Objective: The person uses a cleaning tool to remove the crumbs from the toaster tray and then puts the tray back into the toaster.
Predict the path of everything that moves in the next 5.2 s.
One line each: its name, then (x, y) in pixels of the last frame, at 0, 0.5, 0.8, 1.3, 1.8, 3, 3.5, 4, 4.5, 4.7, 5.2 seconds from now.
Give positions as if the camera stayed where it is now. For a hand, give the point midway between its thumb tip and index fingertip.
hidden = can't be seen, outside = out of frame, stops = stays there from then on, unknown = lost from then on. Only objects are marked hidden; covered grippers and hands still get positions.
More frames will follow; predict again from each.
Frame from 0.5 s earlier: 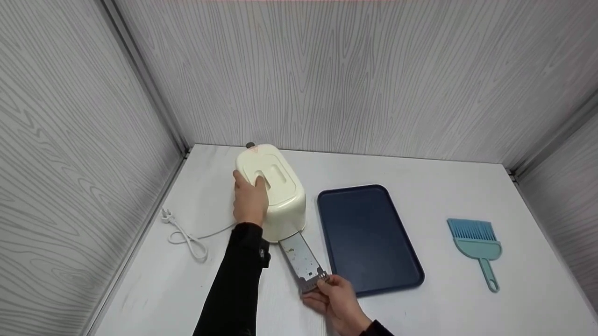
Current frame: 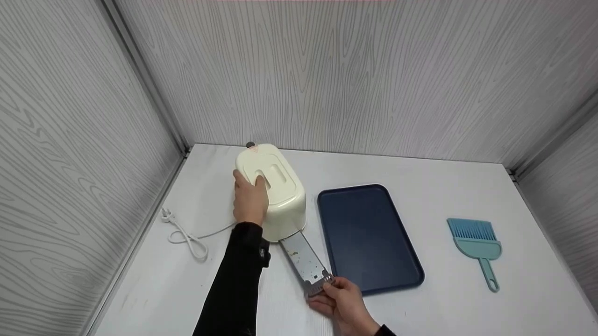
metal crumb tray: (306, 263) (314, 262) (319, 259) (329, 252) (336, 243) (354, 228) stops
left hand: (242, 167) (242, 167) (242, 168) (242, 168) (239, 166) (327, 203) (342, 243) (349, 253) stops
right hand: (318, 279) (329, 280) (335, 278) (344, 272) (350, 262) (363, 249) stops

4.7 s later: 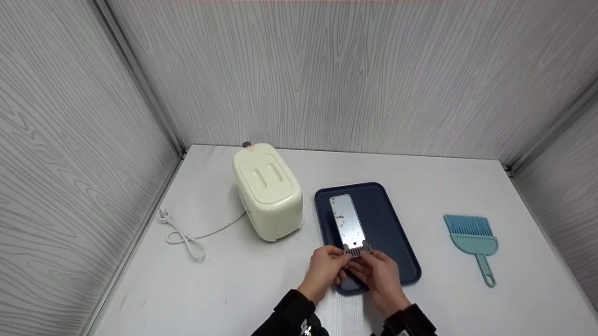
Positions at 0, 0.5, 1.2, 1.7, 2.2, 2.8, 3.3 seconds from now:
left hand: (346, 251) (344, 249) (339, 244) (333, 238) (330, 236) (327, 234) (323, 233)
right hand: (357, 246) (359, 244) (354, 248) (344, 252) (338, 252) (337, 253) (375, 251)

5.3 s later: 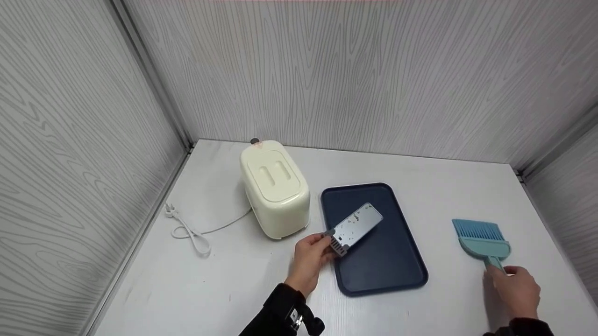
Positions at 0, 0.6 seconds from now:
teal hand brush: (484, 245) (494, 236)
right hand: (493, 268) (516, 243)

